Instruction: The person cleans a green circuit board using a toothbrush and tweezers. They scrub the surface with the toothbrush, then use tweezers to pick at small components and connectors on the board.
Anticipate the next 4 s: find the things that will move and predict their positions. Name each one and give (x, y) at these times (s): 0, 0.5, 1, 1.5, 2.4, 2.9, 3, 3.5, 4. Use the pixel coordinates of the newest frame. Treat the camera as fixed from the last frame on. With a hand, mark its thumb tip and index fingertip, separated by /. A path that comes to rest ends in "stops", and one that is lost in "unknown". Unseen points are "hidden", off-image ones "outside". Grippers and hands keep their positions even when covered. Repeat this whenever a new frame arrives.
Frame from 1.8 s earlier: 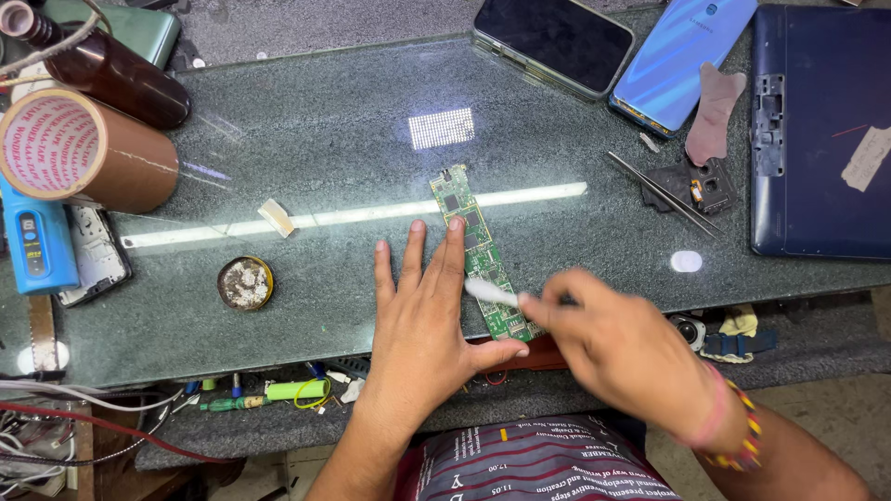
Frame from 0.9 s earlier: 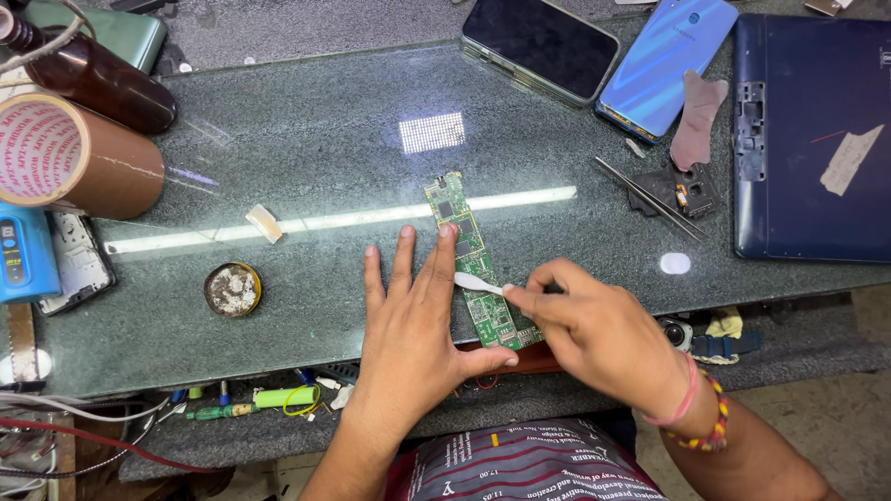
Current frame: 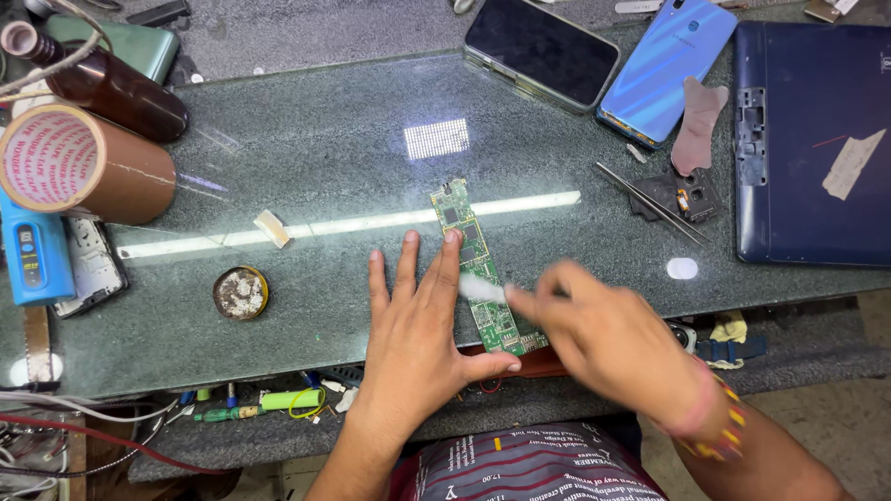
white and yellow toothbrush: (504, 296) (508, 321) (506, 307) (515, 348) (519, 333) (508, 282) (514, 327) (510, 302) (505, 312)
right hand: (553, 330)/(512, 300) (555, 339)/(517, 318) (553, 333)/(515, 318) (557, 354)/(509, 336) (562, 345)/(521, 316) (559, 313)/(515, 289) (558, 338)/(516, 322) (555, 324)/(515, 307) (552, 327)/(514, 311)

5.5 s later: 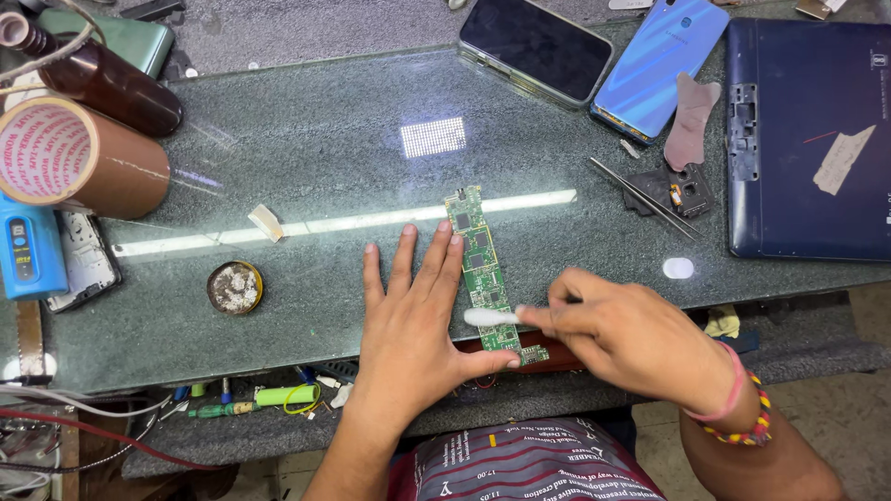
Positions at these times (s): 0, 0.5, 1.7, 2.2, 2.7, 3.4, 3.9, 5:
green circuit board: (483, 276) (489, 282) (493, 285) (494, 286) (494, 285) (493, 289) stops
white and yellow toothbrush: (515, 319) (521, 327) (526, 341) (521, 314) (523, 299) (525, 332) (531, 347) (534, 344)
left hand: (516, 365)/(450, 237) (516, 374)/(463, 242) (517, 382)/(467, 244) (517, 383)/(469, 243) (519, 385)/(472, 243) (515, 386)/(469, 245) (518, 389)/(470, 246) (517, 392)/(472, 247)
right hand: (560, 332)/(519, 317) (562, 334)/(511, 316) (563, 343)/(525, 336) (568, 321)/(520, 308) (571, 312)/(528, 299) (568, 340)/(520, 332) (574, 348)/(524, 340) (577, 345)/(529, 335)

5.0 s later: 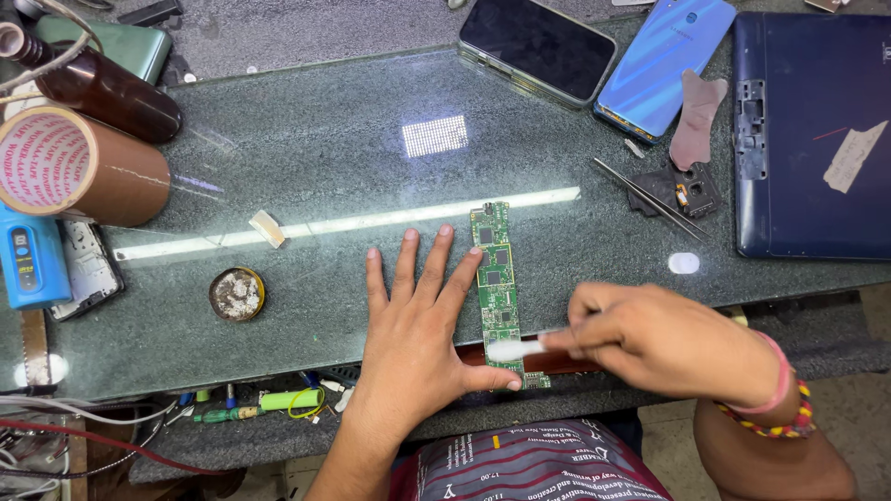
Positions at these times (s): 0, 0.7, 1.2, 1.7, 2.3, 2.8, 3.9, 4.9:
green circuit board: (498, 295) (498, 292) (499, 304) (500, 310) (501, 314) (500, 318) stops
white and yellow toothbrush: (537, 347) (530, 305) (530, 327) (530, 340) (524, 322) (524, 294) (526, 315) (530, 301)
left hand: (521, 396)/(474, 250) (523, 393)/(475, 250) (522, 380)/(477, 248) (521, 372)/(485, 256) (517, 378)/(485, 261) (519, 381)/(485, 252) stops
right hand: (581, 348)/(532, 338) (579, 317)/(532, 307) (579, 336)/(529, 321) (571, 342)/(531, 334) (573, 329)/(526, 317) (571, 310)/(527, 293) (575, 326)/(528, 313) (577, 312)/(533, 298)

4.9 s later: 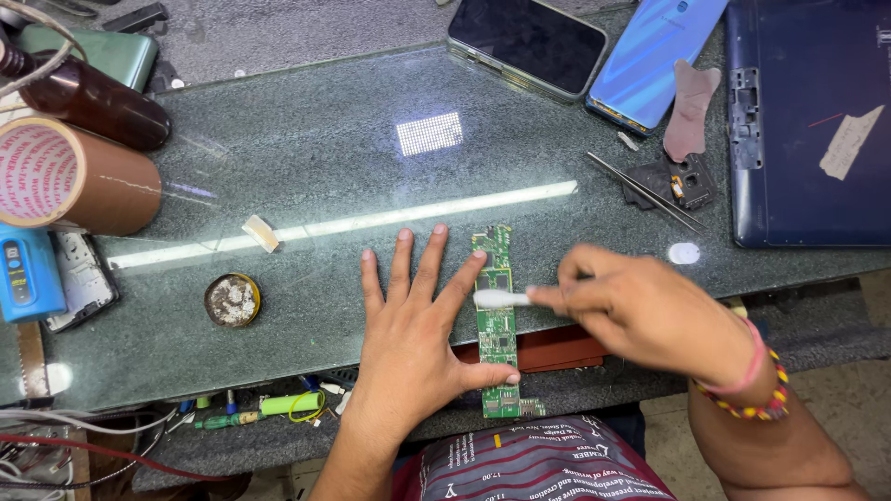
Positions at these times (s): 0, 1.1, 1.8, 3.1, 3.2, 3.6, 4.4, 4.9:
white and yellow toothbrush: (526, 299) (525, 301) (530, 333) (528, 295) (532, 335) (530, 296) (534, 283) (528, 279)
left hand: (519, 384)/(479, 253) (517, 384)/(479, 252) (516, 386)/(480, 252) (515, 382)/(478, 251) (515, 385)/(481, 253) (516, 382)/(477, 254) (507, 383)/(498, 307) (508, 386)/(498, 311)
right hand: (574, 309)/(529, 297) (573, 317)/(532, 301) (580, 333)/(524, 323) (573, 310)/(534, 293) (569, 341)/(526, 329) (570, 309)/(533, 294) (582, 290)/(537, 274) (570, 287)/(530, 268)

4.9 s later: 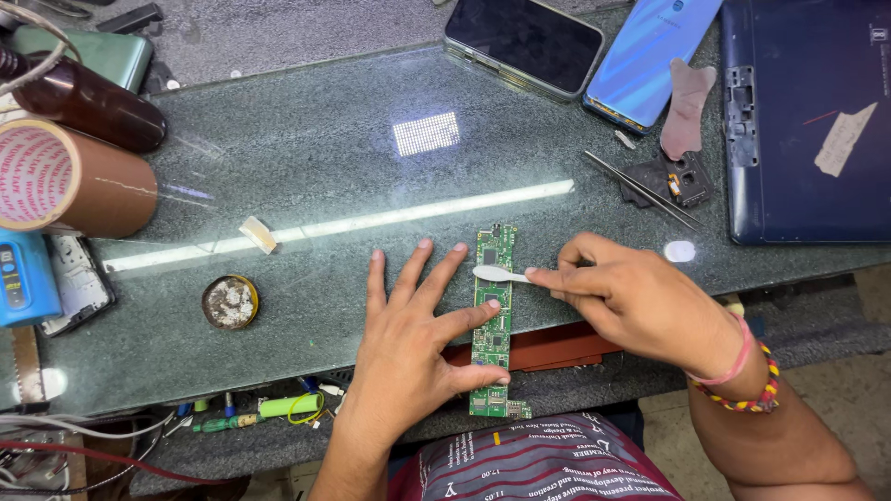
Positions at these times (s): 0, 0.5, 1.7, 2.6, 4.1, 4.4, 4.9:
green circuit board: (493, 319) (492, 320) (487, 292) (482, 287) (484, 289) (461, 267) (450, 267)
white and yellow toothbrush: (525, 278) (528, 261) (587, 20) hidden hidden (583, 251) (565, 332)
left hand: (506, 385)/(496, 311) (505, 381)/(493, 310) (506, 346)/(483, 276) (501, 340)/(479, 275) (496, 358)/(480, 275) (506, 328)/(449, 254) (496, 349)/(468, 278)
right hand: (567, 285)/(527, 268) (571, 285)/(530, 264) (596, 48)/(603, 24) unknown

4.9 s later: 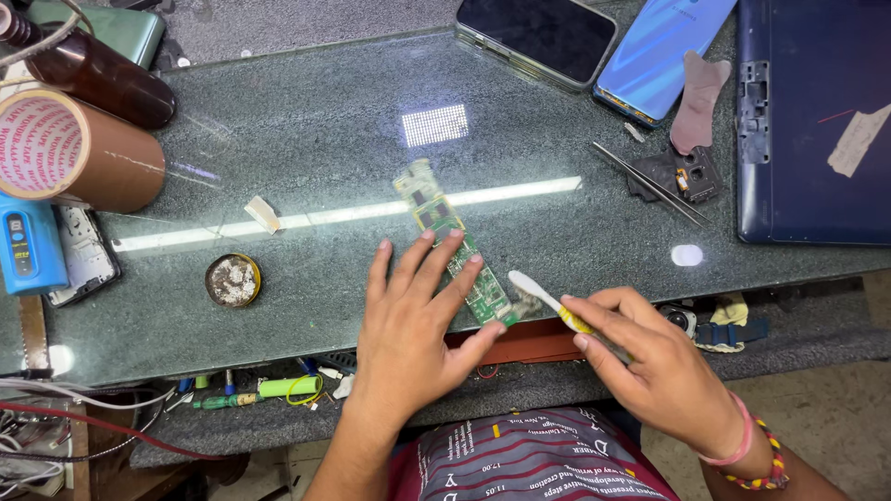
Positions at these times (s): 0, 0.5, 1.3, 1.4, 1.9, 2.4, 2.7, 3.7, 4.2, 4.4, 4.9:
green circuit board: (457, 246) (442, 276) (475, 290) (481, 288) (492, 284) (498, 283) stops
white and yellow toothbrush: (569, 317) (562, 327) (577, 233) (578, 229) (584, 286) (551, 281) (556, 264) (553, 266) (563, 246) (554, 262) (539, 288)
left hand: (499, 330)/(475, 258) (464, 308)/(453, 258) (481, 335)/(463, 300) (488, 341)/(469, 299) (481, 349)/(482, 305) (477, 353)/(493, 304) (482, 345)/(495, 305) (483, 337)/(497, 315) (493, 329)/(497, 316) stops
right hand: (583, 345)/(566, 300) (572, 356)/(554, 308) (567, 263)/(573, 217) (574, 270)/(576, 215) (600, 308)/(586, 269) (580, 311)/(558, 277) (585, 307)/(557, 272) (589, 300)/(560, 266) (594, 298)/(559, 261) (593, 305)/(554, 270) (587, 314)/(547, 277)

